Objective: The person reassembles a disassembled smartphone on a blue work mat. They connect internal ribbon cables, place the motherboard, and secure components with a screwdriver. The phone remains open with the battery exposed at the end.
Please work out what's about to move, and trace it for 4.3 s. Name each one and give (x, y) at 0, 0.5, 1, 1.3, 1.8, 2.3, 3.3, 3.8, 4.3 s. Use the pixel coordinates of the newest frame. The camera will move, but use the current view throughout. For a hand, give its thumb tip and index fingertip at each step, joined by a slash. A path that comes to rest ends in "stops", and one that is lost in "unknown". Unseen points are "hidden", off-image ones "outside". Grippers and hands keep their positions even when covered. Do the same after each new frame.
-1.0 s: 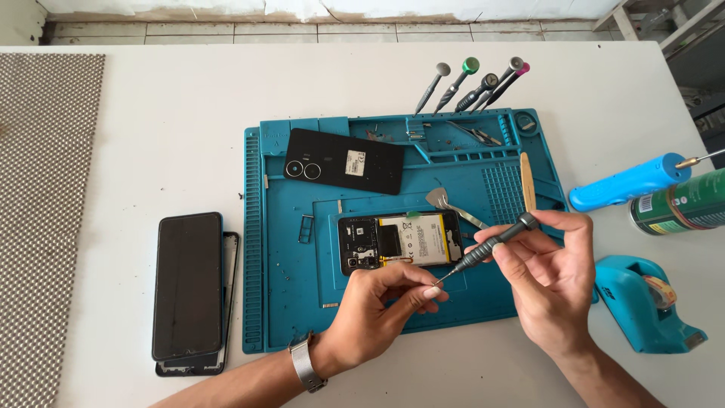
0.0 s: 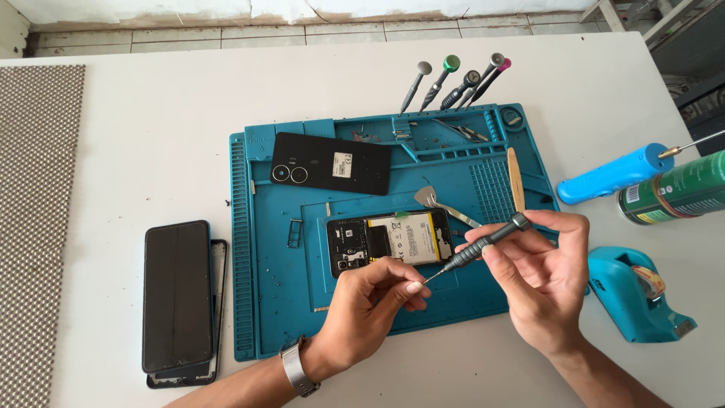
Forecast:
gray precision screwdriver: (477, 247) (480, 250) (480, 249) (480, 249) (478, 248) (470, 222) (332, 202) (326, 214) (324, 218)
left hand: (415, 286)/(421, 285) (414, 284)/(419, 284) (414, 284)/(420, 281) (414, 285)/(420, 282) (415, 285)/(421, 282) (447, 349)/(448, 330) (444, 351)/(406, 264) stops
right hand: (492, 253)/(526, 215) (495, 255)/(533, 219) (494, 255)/(535, 221) (493, 254)/(533, 220) (491, 254)/(529, 219) (478, 227)/(521, 194) (339, 212)/(344, 183) (333, 230)/(333, 204) (335, 242)/(341, 219)

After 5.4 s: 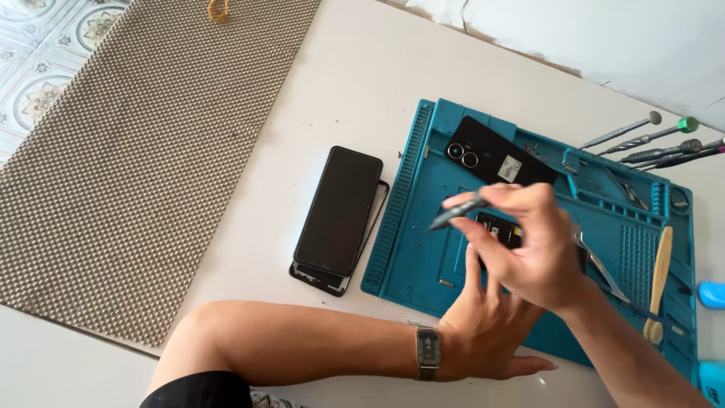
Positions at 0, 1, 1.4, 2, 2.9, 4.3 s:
gray precision screwdriver: (459, 211) (639, 276) (634, 298) (639, 321) (642, 327) (638, 322)
left hand: (544, 372)/(548, 278) (560, 324)/(563, 282) (565, 321)/(565, 307) (556, 332)/(550, 319) (553, 330)/(549, 317) (555, 337)/(553, 299)
right hand: (463, 223)/(493, 202) (654, 275)/(706, 270) (647, 302)/(700, 298) (637, 330)/(719, 331) (642, 334)/outside (651, 330)/outside

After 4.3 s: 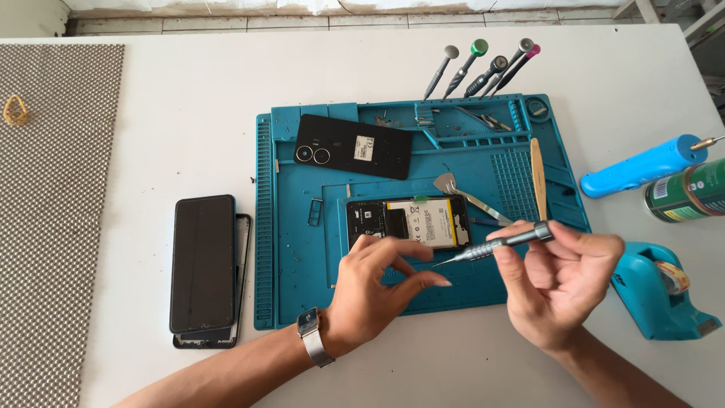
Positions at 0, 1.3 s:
gray precision screwdriver: (493, 246) (380, 174)
left hand: (437, 289)/(424, 255) (456, 329)/(407, 241)
right hand: (507, 248)/(561, 227) (380, 182)/(392, 155)

